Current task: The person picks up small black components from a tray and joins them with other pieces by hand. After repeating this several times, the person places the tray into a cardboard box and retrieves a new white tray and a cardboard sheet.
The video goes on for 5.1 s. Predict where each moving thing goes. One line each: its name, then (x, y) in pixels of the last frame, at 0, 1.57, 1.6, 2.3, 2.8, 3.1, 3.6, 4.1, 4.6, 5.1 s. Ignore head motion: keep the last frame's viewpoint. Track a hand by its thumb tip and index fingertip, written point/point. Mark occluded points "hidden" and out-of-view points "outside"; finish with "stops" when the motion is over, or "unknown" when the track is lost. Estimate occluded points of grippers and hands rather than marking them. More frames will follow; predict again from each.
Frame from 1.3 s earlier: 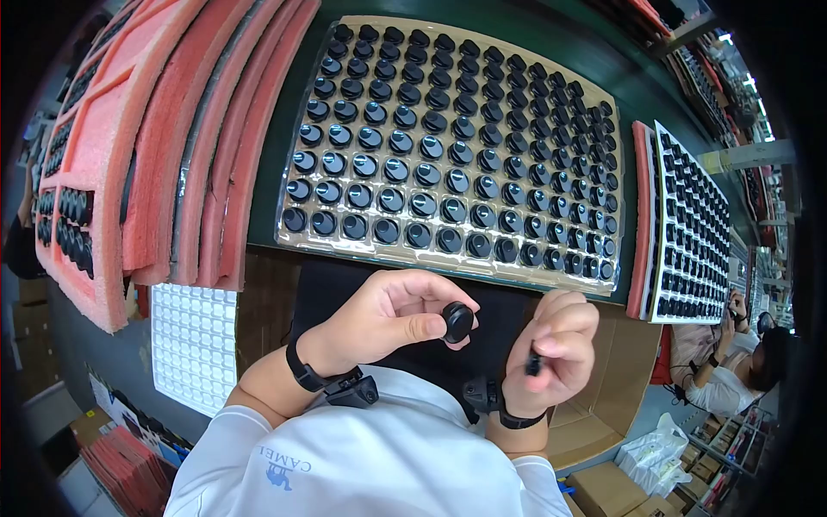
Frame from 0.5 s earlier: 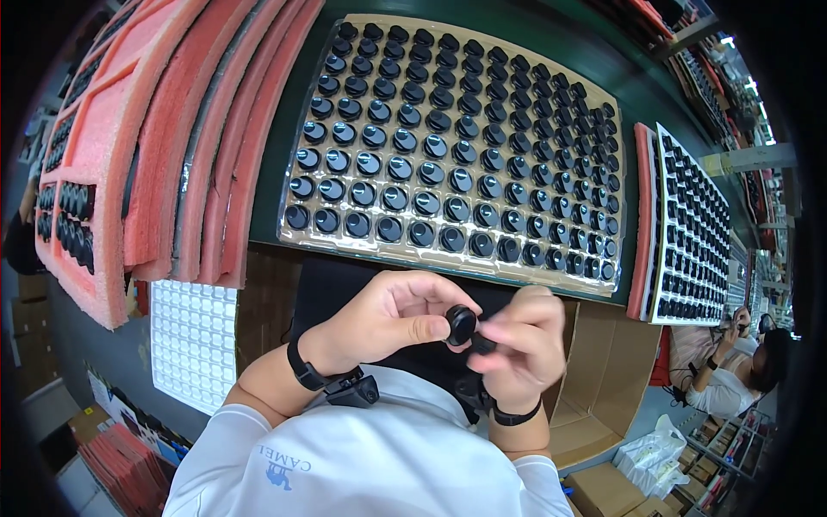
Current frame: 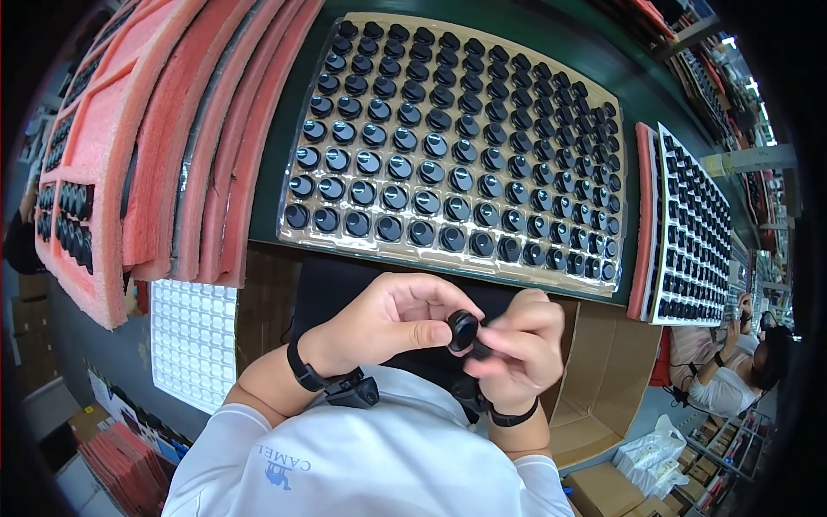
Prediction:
round black knob base: (461, 330) (467, 305) (476, 299) (613, 108) (594, 103) (599, 108) (612, 113) stops
oval black cap: (482, 345) (484, 307) (491, 302) hidden hidden hidden hidden hidden hidden hidden
left hand: (448, 338)/(473, 314) (458, 335)/(466, 282) (458, 329)/(464, 276) (369, 317)/(381, 300) (340, 324)/(336, 287) (342, 322)/(340, 286) (343, 323)/(345, 287) (312, 321)/(319, 282) unknown
right hand: (456, 378)/(479, 336) (480, 320)/(495, 294) (487, 314)/(500, 289) (616, 113)/(623, 108) (595, 105)/(603, 106) (603, 108)/(612, 107) (634, 236)/(636, 228) (610, 269)/(616, 255) (611, 273)/(617, 254) (610, 282)/(622, 266)

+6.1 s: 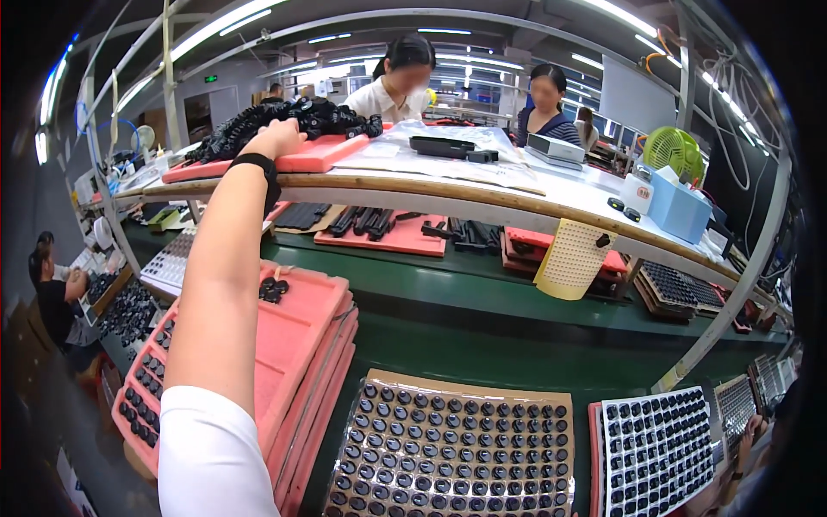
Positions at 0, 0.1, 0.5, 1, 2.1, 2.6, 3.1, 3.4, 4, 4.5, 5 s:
stack of oval black caps: hidden hidden hidden hidden (248, 199) outside outside outside outside stops
left hand: (303, 140)/(294, 131) (298, 135)/(287, 128) (295, 137)/(287, 136) (290, 130)/(277, 132) (245, 136)/(279, 186) outside outside outside outside outside outside
right hand: outside outside outside outside outside/(575, 513) outside outside outside outside outside outside

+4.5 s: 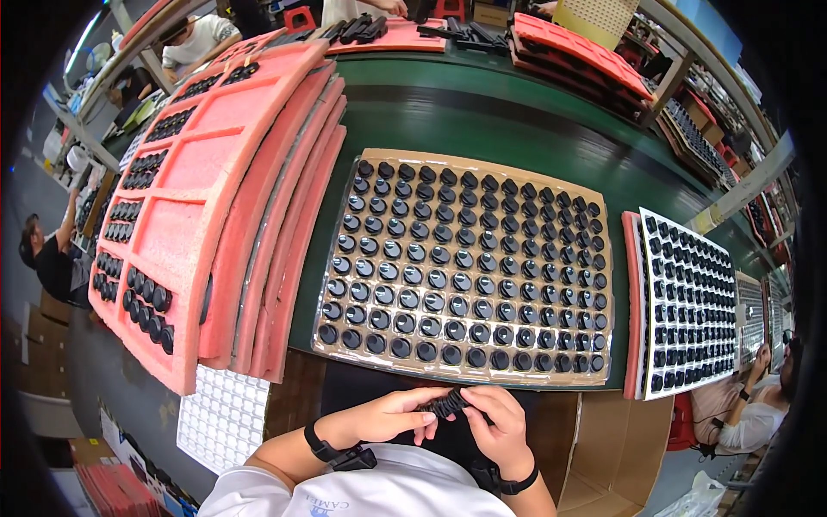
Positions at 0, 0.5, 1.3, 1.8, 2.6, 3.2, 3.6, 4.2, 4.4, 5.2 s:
stack of oval black caps: (443, 406) (445, 411) (439, 409) (439, 410) (441, 415) (405, 403) (394, 400) (433, 427) (425, 431) (424, 423)
round black knob base: (597, 363) (597, 363) (597, 363) (597, 363) (597, 363) (597, 363) (599, 363) (469, 414) (461, 421) (464, 421)
oval black cap: hidden hidden hidden (462, 412) (484, 406) (546, 389) hidden hidden hidden (507, 420)
left hand: (430, 414)/(455, 388) (431, 415)/(455, 402) (444, 424)/(446, 392) (444, 426)/(447, 398) (436, 409)/(456, 401) (432, 415)/(419, 408) (419, 414)/(407, 417) (466, 433)/(469, 402) (458, 436)/(458, 406) (457, 435)/(465, 404)
right hand: (468, 409)/(465, 392) (466, 413)/(463, 397) (462, 424)/(471, 398) (459, 424)/(465, 399) (502, 409)/(484, 388) (546, 397)/(553, 377) (603, 371)/(609, 359) (470, 425)/(479, 401) (462, 427)/(471, 407) (532, 402)/(504, 407)

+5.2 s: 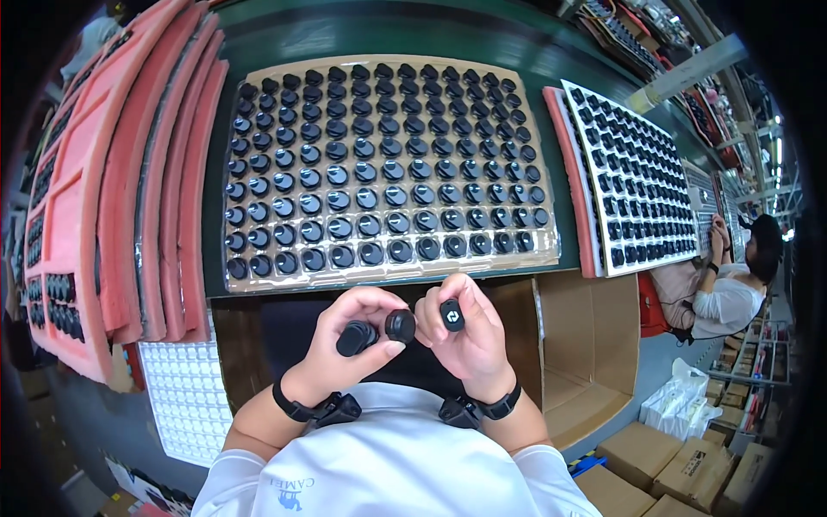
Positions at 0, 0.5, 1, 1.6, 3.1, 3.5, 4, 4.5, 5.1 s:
stack of oval black caps: (357, 339) (366, 354) (372, 359) (367, 357) (372, 337) (394, 334) (398, 331) (373, 333) (376, 339)
round black knob base: (401, 326) (405, 337) (410, 343) (405, 339) (543, 239) stops
oval black cap: (451, 314) (417, 336) (425, 342) (439, 329) (557, 254) hidden hidden hidden hidden
round black knob base: (541, 217) (541, 217) (541, 217) (541, 217) (541, 217) (541, 217) (541, 217) (541, 217) (508, 257)
left hand: (398, 345)/(398, 306) (407, 358)/(402, 319) (412, 362)/(407, 322) (408, 363)/(403, 321) (409, 342)/(406, 327) (424, 339)/(424, 329) (421, 338)/(416, 325) (402, 336)/(398, 334) (410, 337)/(408, 322)
right hand: (475, 287)/(443, 299) (418, 328)/(412, 306) (433, 321)/(422, 305) (449, 323)/(435, 298) (550, 247)/(553, 231) (479, 285)/(481, 261) (413, 345)/(406, 312) (563, 226)/(561, 207) (514, 267)/(514, 247)

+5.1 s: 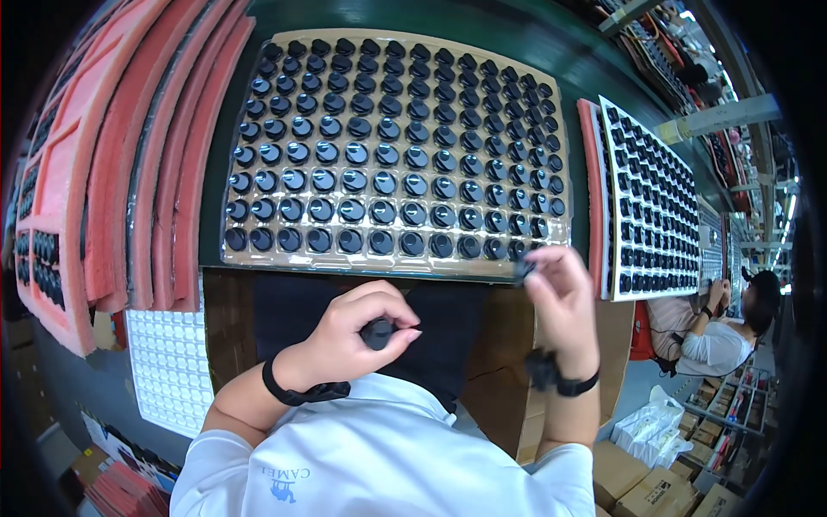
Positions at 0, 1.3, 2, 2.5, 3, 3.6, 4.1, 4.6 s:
stack of oval black caps: (377, 333) (353, 323) (372, 341) (373, 347) (371, 348) (372, 338) (365, 328) (370, 329)
round black knob base: (523, 268) (400, 322) (415, 329) (417, 336) (413, 335) (418, 328) (563, 239) (559, 228)
oval black cap: hidden (450, 321) (430, 327) (432, 332) (458, 332) (440, 327) hidden hidden
left hand: (412, 336)/(413, 321) (396, 343)/(407, 303) (409, 352)/(413, 310) (413, 356)/(414, 313) (410, 357)/(412, 313) (416, 352)/(414, 305) (405, 339)/(407, 306) (408, 337)/(404, 322)
right hand: (527, 278)/(531, 258) (480, 301)/(446, 300) (447, 324)/(438, 304) (449, 328)/(445, 307) (473, 342)/(455, 305) (422, 345)/(431, 312) (567, 249)/(573, 237) (566, 233)/(572, 225)

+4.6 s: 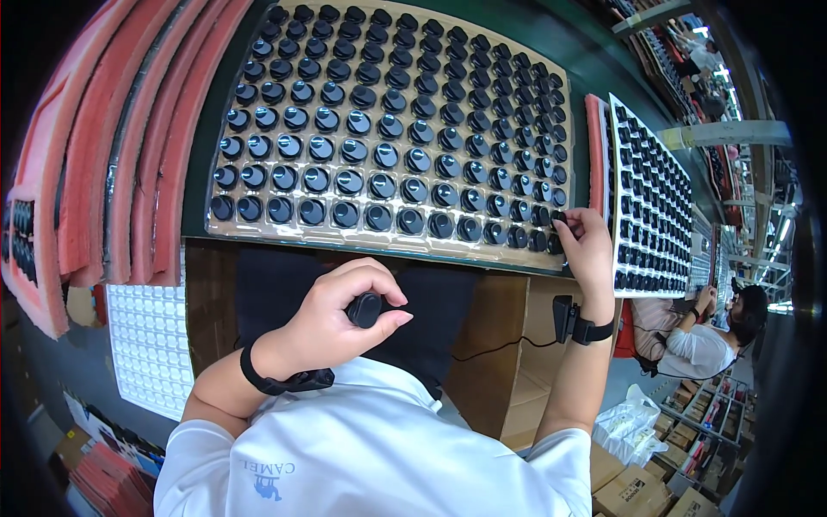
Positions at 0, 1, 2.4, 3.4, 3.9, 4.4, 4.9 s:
stack of oval black caps: (363, 310) (381, 317) (369, 340) (366, 369) (362, 382) (365, 380) (363, 375)
round black knob base: (558, 196) (484, 257) (411, 335) (415, 387) (411, 402) (415, 402) (413, 392)
oval black cap: hidden hidden (433, 323) (433, 364) (439, 380) (448, 377) (431, 370)
left hand: (403, 320)/(400, 304) (408, 326)/(396, 315) (407, 346)/(418, 299) (412, 384)/(418, 342) (407, 393)/(416, 355) (410, 392)/(421, 355) (409, 387)/(417, 349)
right hand: (564, 225)/(572, 217) (480, 276)/(483, 242) (422, 332)/(429, 302) (474, 370)/(460, 333) (449, 372)/(450, 347) (461, 361)/(452, 341) (454, 376)/(448, 337)

